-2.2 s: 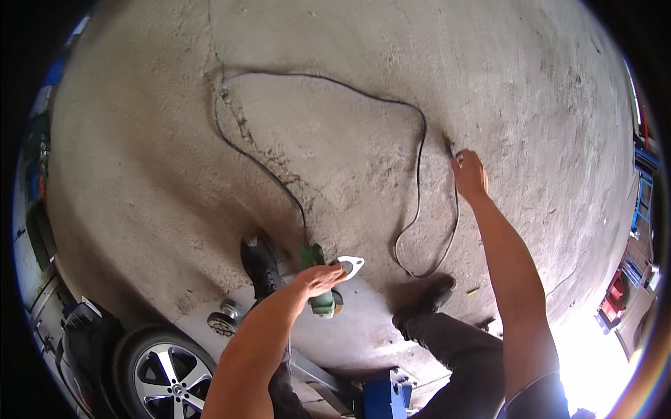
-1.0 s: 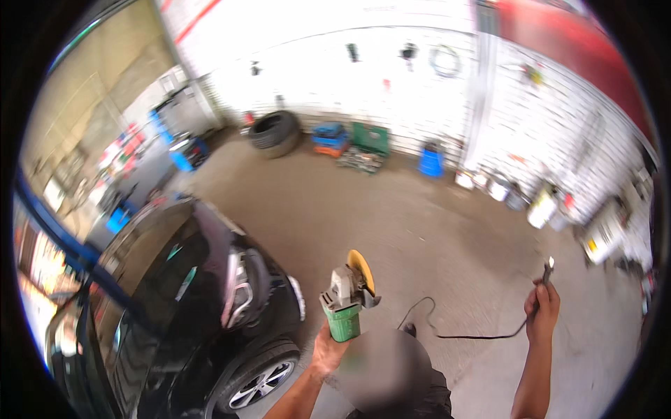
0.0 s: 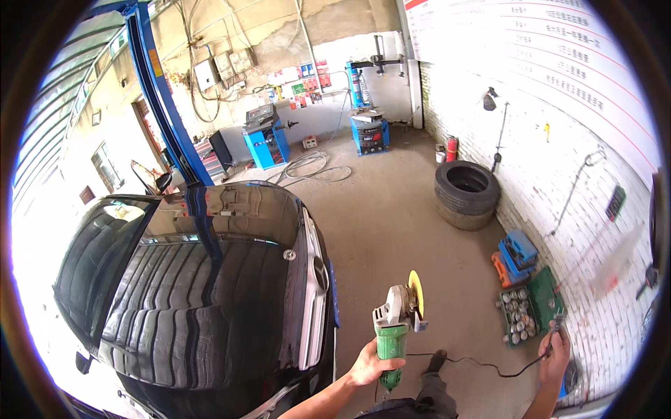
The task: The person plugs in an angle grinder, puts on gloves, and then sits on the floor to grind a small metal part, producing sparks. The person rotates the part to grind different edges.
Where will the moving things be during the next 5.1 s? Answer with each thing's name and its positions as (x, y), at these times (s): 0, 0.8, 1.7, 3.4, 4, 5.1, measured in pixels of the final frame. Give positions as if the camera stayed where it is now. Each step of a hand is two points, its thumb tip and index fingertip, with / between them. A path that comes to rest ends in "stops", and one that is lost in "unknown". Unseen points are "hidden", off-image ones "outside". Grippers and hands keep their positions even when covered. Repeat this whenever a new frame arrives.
green angle grinder: (393, 330) (351, 145) (289, 126) (216, 137) hidden (210, 139)
black power plug with cord: (554, 328) (422, 142) (316, 112) (240, 89) (245, 84) hidden
left hand: (402, 361)/(398, 342) (366, 172)/(361, 173) (298, 134)/(296, 138) (221, 140)/(221, 142) (211, 138)/(211, 142) (213, 137)/(213, 140)
right hand: (556, 334)/(550, 325) (425, 142)/(422, 148) (317, 112)/(316, 116) (240, 89)/(242, 90) (244, 83)/(246, 84) unknown

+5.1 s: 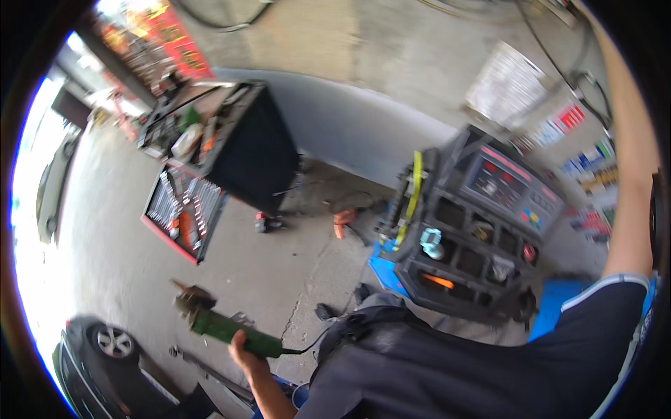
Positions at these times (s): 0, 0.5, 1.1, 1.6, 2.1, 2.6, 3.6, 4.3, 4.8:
green angle grinder: (220, 325) (239, 329) (240, 326) (332, 309) (456, 296) (469, 266) stops
left hand: (239, 334)/(241, 323) (261, 343)/(255, 333) (275, 345)/(265, 330) (341, 348)/(346, 315) (403, 304)/(404, 296) (274, 304)/(282, 312) (216, 284)/(220, 280) (210, 261)/(213, 263) (216, 249)/(219, 253)

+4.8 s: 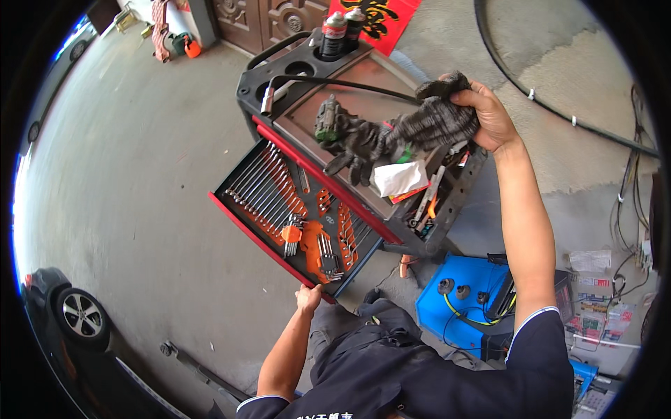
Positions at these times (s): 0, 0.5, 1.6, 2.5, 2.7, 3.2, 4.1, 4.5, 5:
red-fronted wrench drawer: (294, 220) (314, 203) stops
left hand: (320, 286)/(312, 285) (299, 296)/(292, 292) (466, 342)/(465, 332) (467, 392)/(459, 390) (463, 395)/(457, 394) (461, 405)/(459, 400) (450, 412)/(449, 405) (459, 418)/(460, 414) (467, 416)/(463, 412)
right hand: (451, 102)/(435, 86) (370, 142)/(368, 123) (466, 352)/(475, 339) (469, 399)/(469, 393) (465, 404)/(467, 401) (455, 415)/(454, 413) (457, 409)/(461, 402) (471, 411)/(474, 401) outside/(484, 411)

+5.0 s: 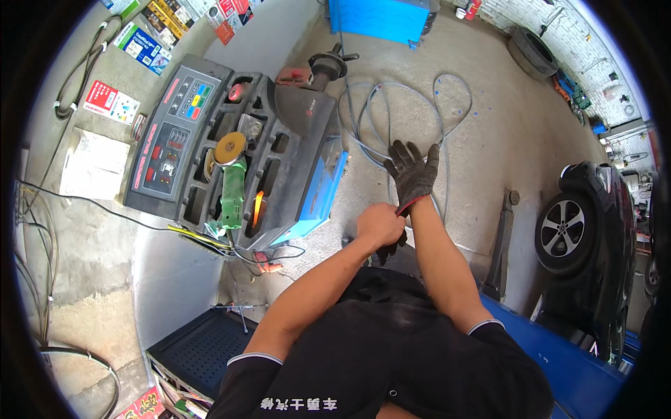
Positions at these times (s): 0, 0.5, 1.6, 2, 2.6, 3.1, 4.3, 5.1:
small metal pipe flange: hidden (362, 168) (297, 109) stops
left hand: (398, 219)/(393, 220) (375, 192)/(376, 188) (313, 185)/(306, 184) (338, 215)/(330, 200) (351, 276)/(345, 263) (329, 267)/(332, 269) (306, 245)/(304, 238) (346, 257)/(349, 265)
right hand: (431, 147)/(402, 140) (391, 147)/(381, 145) (314, 117)/(307, 104) (339, 205)/(340, 204) (353, 271)/(353, 259) (338, 254)/(343, 241) (351, 306)/(356, 287) (308, 113)/(312, 102)

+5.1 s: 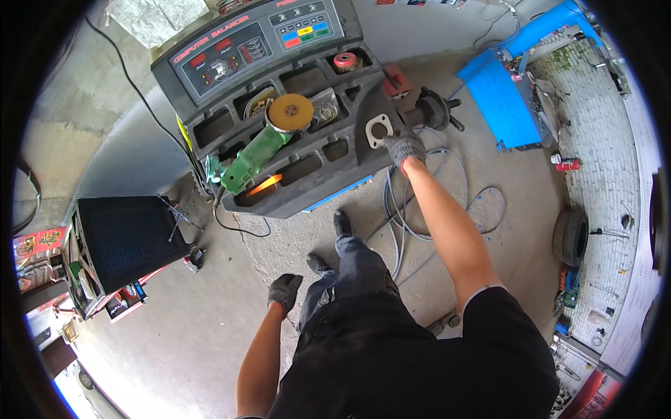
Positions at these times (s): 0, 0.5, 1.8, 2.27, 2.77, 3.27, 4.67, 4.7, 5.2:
small metal pipe flange: (379, 131) (395, 142) (222, 365) (206, 366) (194, 343) (192, 330) (213, 185) (213, 183) (207, 186)
left hand: (300, 276)/(296, 279) (312, 253)/(311, 255) (212, 349)/(238, 326) (201, 357)/(223, 316) (194, 318)/(216, 308) (223, 314)/(225, 302) (213, 170)/(235, 181) (216, 169)/(237, 181) (209, 169)/(237, 182)
right hand: (384, 141)/(395, 134) (392, 140)/(396, 140) (245, 323)/(236, 311) (228, 334)/(221, 323) (216, 318)/(196, 300) (204, 305)/(204, 296) (271, 143)/(275, 149) (271, 144)/(276, 150) (277, 139)/(275, 147)

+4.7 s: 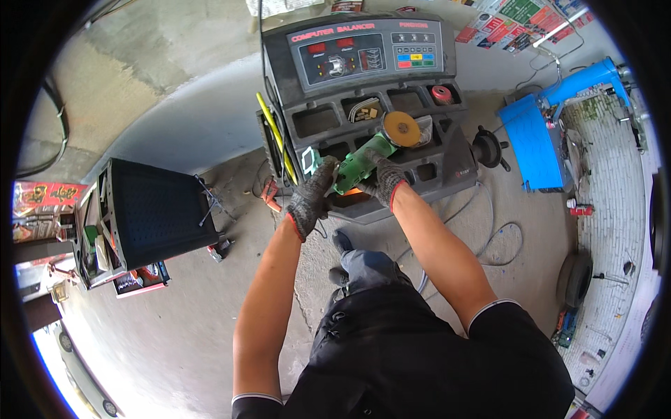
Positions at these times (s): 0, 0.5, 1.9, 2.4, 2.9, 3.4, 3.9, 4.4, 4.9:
green angle grinder: (372, 155) (381, 156) (222, 323) (226, 311) (244, 306) (268, 284) (274, 271) (270, 271) (268, 274)
small metal pipe flange: (331, 176) (339, 185) (244, 365) (238, 369) (255, 361) (270, 330) (268, 302) (261, 298) (261, 298)
left hand: (328, 163)/(336, 180) (329, 161)/(349, 181) (266, 368)/(233, 341) (235, 372)/(231, 352) (254, 360)/(257, 352) (263, 330)/(270, 322) (258, 302)/(269, 296) (251, 298)/(260, 293) (250, 298)/(260, 292)
right hand: (367, 151)/(364, 158) (380, 149)/(370, 155) (212, 322)/(204, 313) (224, 313)/(219, 305) (250, 309)/(243, 298) (275, 288)/(268, 280) (281, 276)/(274, 269) (278, 275)/(270, 268) (276, 278)/(268, 270)

